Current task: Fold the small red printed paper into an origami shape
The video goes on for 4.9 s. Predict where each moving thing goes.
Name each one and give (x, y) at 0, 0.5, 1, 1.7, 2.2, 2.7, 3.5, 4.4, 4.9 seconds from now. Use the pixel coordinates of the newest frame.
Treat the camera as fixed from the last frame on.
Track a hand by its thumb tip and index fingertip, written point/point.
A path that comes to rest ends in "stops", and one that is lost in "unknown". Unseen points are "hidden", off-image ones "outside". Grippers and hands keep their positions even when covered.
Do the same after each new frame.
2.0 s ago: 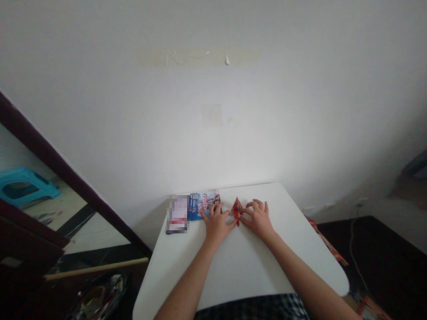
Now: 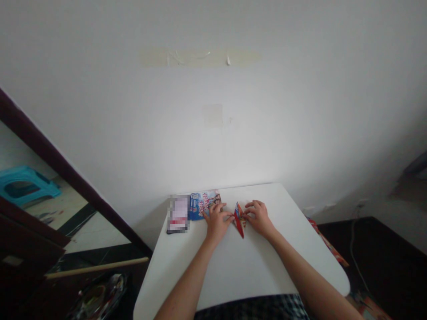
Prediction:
small red printed origami paper: (239, 220) (239, 221) (239, 222) (237, 223) (237, 225) (237, 229) (239, 233) stops

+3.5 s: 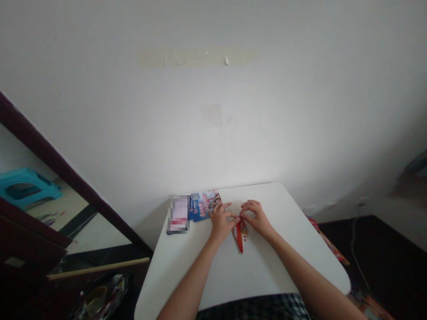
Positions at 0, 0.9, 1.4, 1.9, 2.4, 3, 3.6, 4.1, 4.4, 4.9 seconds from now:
small red printed origami paper: (240, 233) (237, 231) (238, 233) (239, 234) (237, 226) (240, 223) stops

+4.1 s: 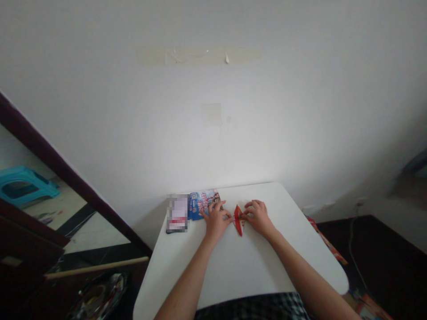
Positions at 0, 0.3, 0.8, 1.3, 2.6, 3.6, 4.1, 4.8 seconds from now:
left hand: (233, 221)/(231, 220) (231, 219)/(232, 221) (231, 219)/(230, 216) (234, 218)/(234, 220) (234, 217)/(234, 217) (236, 219)/(234, 216) (236, 219)/(234, 210) (233, 219)/(233, 215)

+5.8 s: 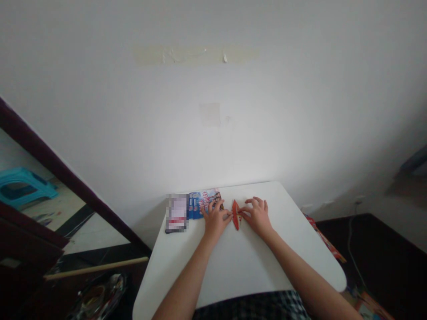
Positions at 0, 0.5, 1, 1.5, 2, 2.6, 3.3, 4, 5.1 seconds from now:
left hand: (231, 217)/(232, 216) (233, 220)/(231, 216) (234, 221)/(231, 214) (235, 221)/(231, 211) (237, 225)/(232, 215) (235, 225)/(231, 215) (231, 219)/(231, 214) (230, 217)/(230, 211) (231, 216)/(233, 207)
right hand: (241, 214)/(239, 211) (241, 218)/(239, 211) (240, 219)/(239, 211) (241, 219)/(238, 210) (240, 220)/(239, 210) (240, 224)/(239, 210) (240, 217)/(238, 214) stops

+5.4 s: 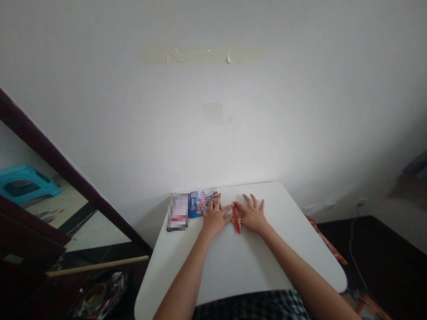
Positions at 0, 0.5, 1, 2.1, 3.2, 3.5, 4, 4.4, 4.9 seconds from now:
left hand: (232, 216)/(233, 206) (231, 217)/(231, 211) (230, 215)/(231, 212) (225, 210)/(225, 204) (231, 216)/(233, 210) stops
right hand: (239, 215)/(235, 203) (243, 212)/(242, 210) (241, 215)/(239, 214) (245, 208)/(245, 210) (240, 217)/(236, 216) (241, 216)/(238, 213) stops

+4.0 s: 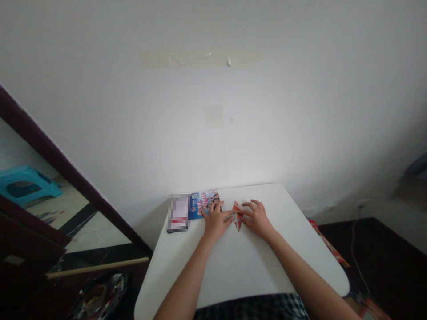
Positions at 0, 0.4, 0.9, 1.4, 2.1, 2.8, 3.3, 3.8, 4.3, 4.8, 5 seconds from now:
right hand: (242, 218)/(237, 213) (241, 218)/(238, 213) (241, 218)/(238, 213) (242, 217)/(239, 213) (245, 217)/(241, 217) (244, 226)/(243, 223) (243, 222)/(242, 222) (243, 217)/(241, 217) stops

